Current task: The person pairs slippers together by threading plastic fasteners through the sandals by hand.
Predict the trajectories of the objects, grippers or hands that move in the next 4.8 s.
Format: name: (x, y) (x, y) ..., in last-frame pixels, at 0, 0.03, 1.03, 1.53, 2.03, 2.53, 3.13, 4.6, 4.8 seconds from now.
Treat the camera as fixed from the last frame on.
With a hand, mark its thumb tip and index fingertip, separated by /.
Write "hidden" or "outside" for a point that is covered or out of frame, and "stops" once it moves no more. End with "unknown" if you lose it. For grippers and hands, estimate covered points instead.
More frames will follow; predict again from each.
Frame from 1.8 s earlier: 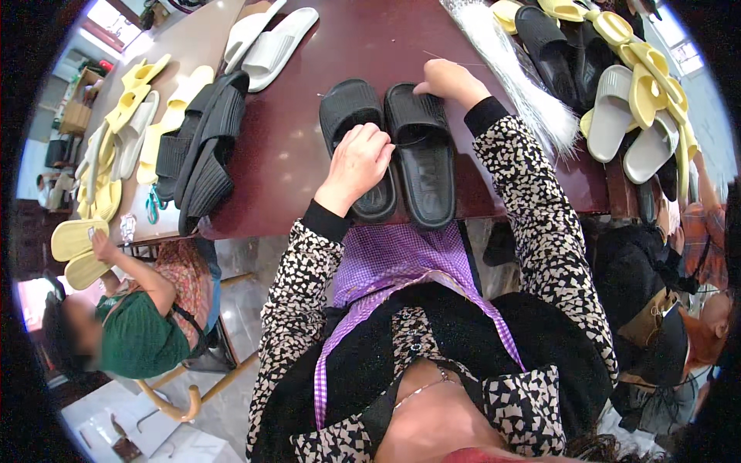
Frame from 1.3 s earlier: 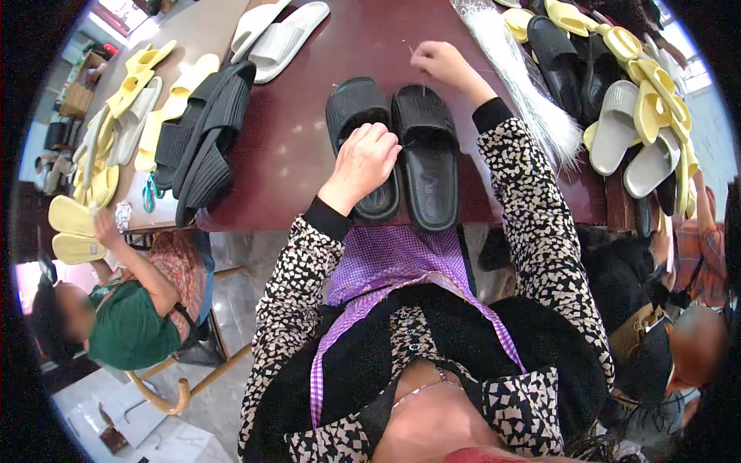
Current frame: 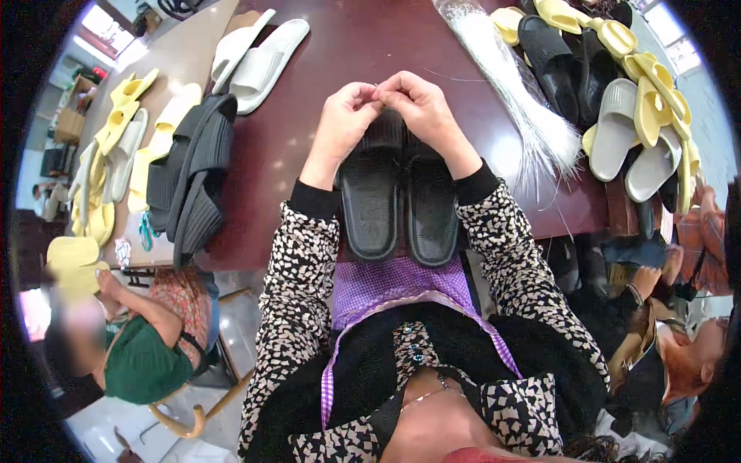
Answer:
black slide sandal: (370, 188) (370, 188) (370, 188) (370, 188) (370, 188) (370, 188) (370, 188) (639, 67) hidden
black slide sandal: (431, 197) (431, 197) (431, 197) (431, 197) (431, 197) (431, 197) (431, 197) (670, 105) hidden
thin clear plastic fastener: (377, 93) (377, 91) (390, 86) (391, 87) (390, 87) (393, 90) (409, 79) hidden hidden
left hand: (380, 101)/(381, 92) (379, 100)/(381, 91) (382, 85)/(386, 84) (384, 87)/(387, 86) (381, 87)/(385, 86) (386, 90)/(389, 88) (398, 83)/(401, 83) (351, 91)/(355, 88) (354, 92)/(358, 89)
right hand: (383, 94)/(381, 95) (385, 92)/(382, 92) (401, 94)/(401, 90) (402, 94)/(402, 91) (401, 95)/(402, 91) (402, 96)/(403, 93) (420, 85)/(419, 81) unknown

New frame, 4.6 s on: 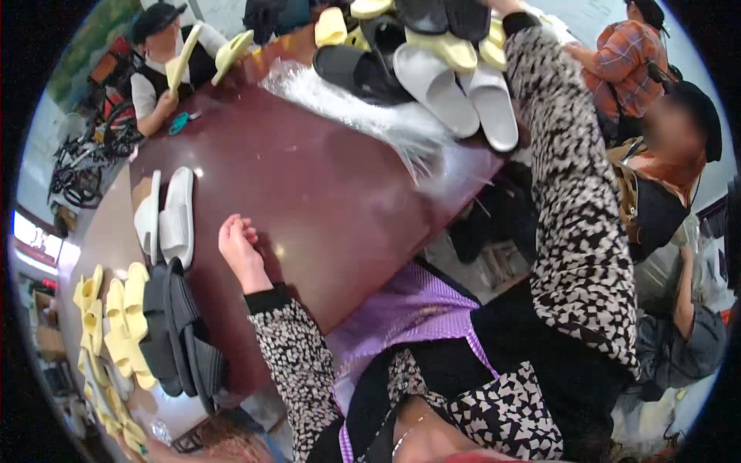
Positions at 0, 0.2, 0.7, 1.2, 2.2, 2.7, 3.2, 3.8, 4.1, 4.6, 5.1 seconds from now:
black slide sandal: (423, 14) hidden hidden hidden (450, 8) stops
black slide sandal: (467, 17) hidden hidden hidden (496, 17) stops
black ribbed slide sandal: (203, 359) (203, 359) (203, 359) (203, 359) (203, 359) (203, 359) (203, 359) (203, 359) (203, 359) (203, 359) (267, 317)
black ribbed slide sandal: (183, 303) (183, 303) (183, 303) (183, 303) (183, 303) (183, 303) (183, 303) (183, 303) (183, 303) (183, 303) (256, 254)
thin clear plastic fastener: hidden (464, 186) (464, 186) (460, 192) hidden hidden hidden hidden (326, 338) (345, 258) (333, 240)
left hand: (236, 219)/(238, 214) (239, 217)/(241, 213) (252, 228)/(252, 224) (307, 232)/(307, 227) (383, 221)/(385, 214) (366, 231)/(369, 225) (280, 323)/(277, 320) (316, 338)/(313, 332) (311, 332)/(298, 323) (254, 372)/(224, 367) (263, 360)/(243, 348)
right hand: outside (469, 6)/outside (478, 182)/(479, 169) (472, 187)/(469, 176) (407, 226)/(399, 222) (374, 198)/(360, 187) (414, 166)/(408, 161) (388, 254)/(369, 245) (386, 293)/(371, 295) (406, 256)/(398, 261) (395, 240)/(388, 246)

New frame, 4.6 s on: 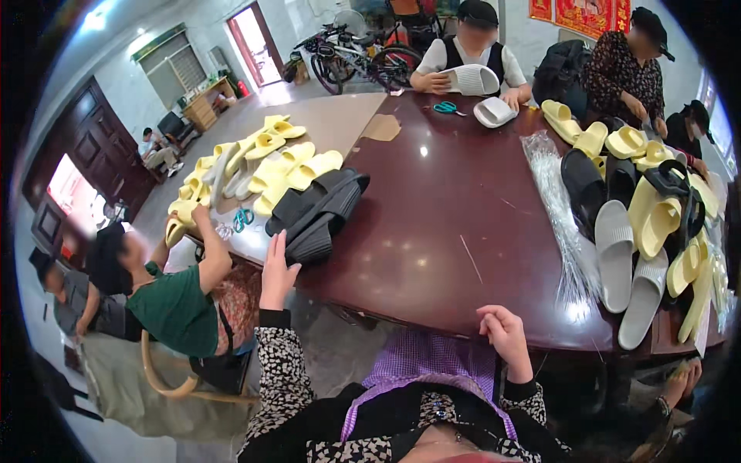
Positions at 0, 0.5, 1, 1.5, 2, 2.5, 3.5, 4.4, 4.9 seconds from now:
black ribbed slide sandal: (310, 235) (343, 248) (417, 284) (423, 301) (392, 271) (418, 254) stops
black ribbed slide sandal: (342, 197) (384, 208) (477, 251) (495, 276) (515, 260) (466, 276) (466, 276) (466, 276) (465, 265)
thin clear plastic fastener: (471, 259) (481, 241) (523, 211) (520, 208) (516, 206) (511, 174) (429, 284) (412, 288) (455, 274)
left hand: (293, 261)/(280, 232) (311, 262)/(310, 240) (375, 297)/(379, 272) (386, 311)/(390, 291) (327, 262)/(326, 248) (399, 175)/(395, 165) (455, 344)/(455, 338) (424, 330)/(423, 326) (434, 279)/(429, 277)
right hand: (488, 315)/(480, 312) (495, 296)/(486, 295) (517, 254)/(516, 271) (532, 275)/(529, 290) (569, 261)/(564, 278) (526, 202)/(516, 209) (505, 296)/(498, 302) (476, 332)/(480, 312) (485, 268)/(492, 260)

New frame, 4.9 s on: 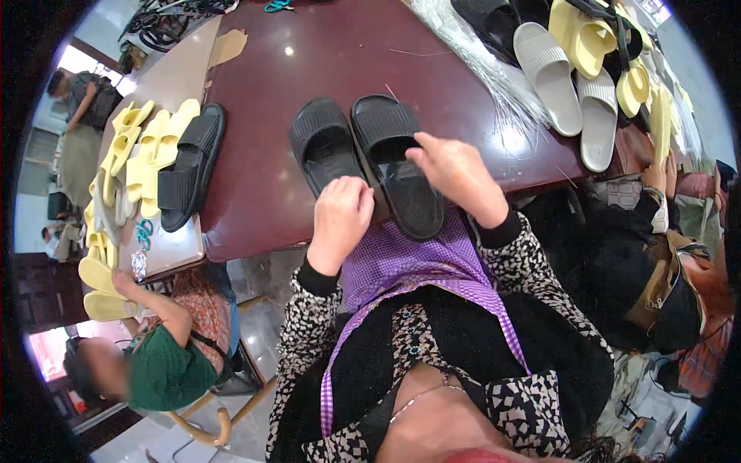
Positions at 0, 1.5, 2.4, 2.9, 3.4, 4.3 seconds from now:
black ribbed slide sandal: (328, 150) (354, 158) (341, 181) stops
thin clear plastic fastener: (388, 174) (366, 95) (343, 90) (333, 98) stops
left hand: (368, 193)/(362, 194) (389, 156)/(388, 147) (326, 100)/(330, 99) (323, 98)/(326, 97) unknown
right hand: (419, 152)/(421, 140) (355, 82)/(357, 85) (358, 89)/(353, 88) (346, 104)/(343, 101) unknown

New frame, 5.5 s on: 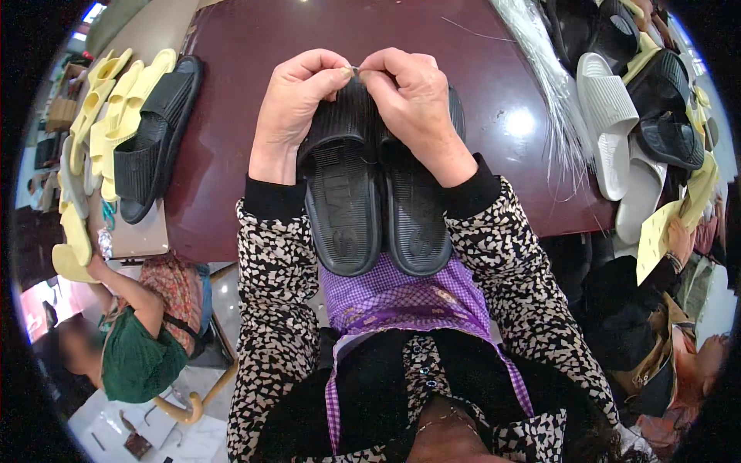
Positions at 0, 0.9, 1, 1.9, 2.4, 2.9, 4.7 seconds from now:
thin clear plastic fastener: (354, 71) hidden hidden (375, 89) (363, 91) hidden (358, 67)
left hand: (346, 74)/(351, 72) (288, 65)/(291, 55) (284, 65)/(287, 55) (290, 80)/(294, 74) (287, 83)/(288, 75) unknown
right hand: (367, 77)/(365, 73) (361, 70)/(359, 51) (361, 70)/(360, 51) (390, 81)/(385, 66) (382, 83)/(378, 67) (383, 74)/(377, 66) unknown

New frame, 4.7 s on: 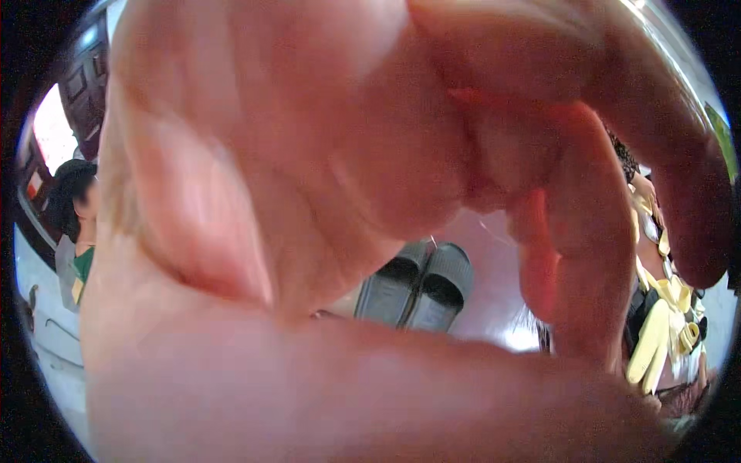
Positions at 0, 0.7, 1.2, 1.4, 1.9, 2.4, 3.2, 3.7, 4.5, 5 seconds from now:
black ribbed slide sandal: (391, 287) (391, 287) (417, 257) (421, 254) (435, 254) (430, 251) (611, 237) hidden hidden hidden
black ribbed slide sandal: (440, 289) (477, 281) (505, 252) (510, 253) (524, 258) (521, 252) (652, 208) hidden hidden hidden
nested pair of yellow slides: hidden (347, 198) (347, 198) (347, 198) (347, 198) (347, 198) (347, 198) (347, 198) (339, 205) (362, 225)
left hand: (382, 201)/(324, 23) (348, 232)/(348, 188) (421, 271)/(423, 256) (424, 257)/(425, 244) (464, 252)/(462, 246) (436, 243)/(437, 236) (388, 246)/(393, 242) (378, 259)/(380, 253) (333, 207)/(321, 193) (353, 225)/(352, 216)
right hand: (627, 424)/(587, 451) (460, 288)/(470, 271) (467, 246)/(479, 249) (476, 247)/(487, 249) (498, 249)/(507, 252) (495, 243)/(503, 246) (645, 225)/(647, 223) (576, 227)/(578, 209) (471, 237)/(469, 230) (474, 226)/(469, 224)

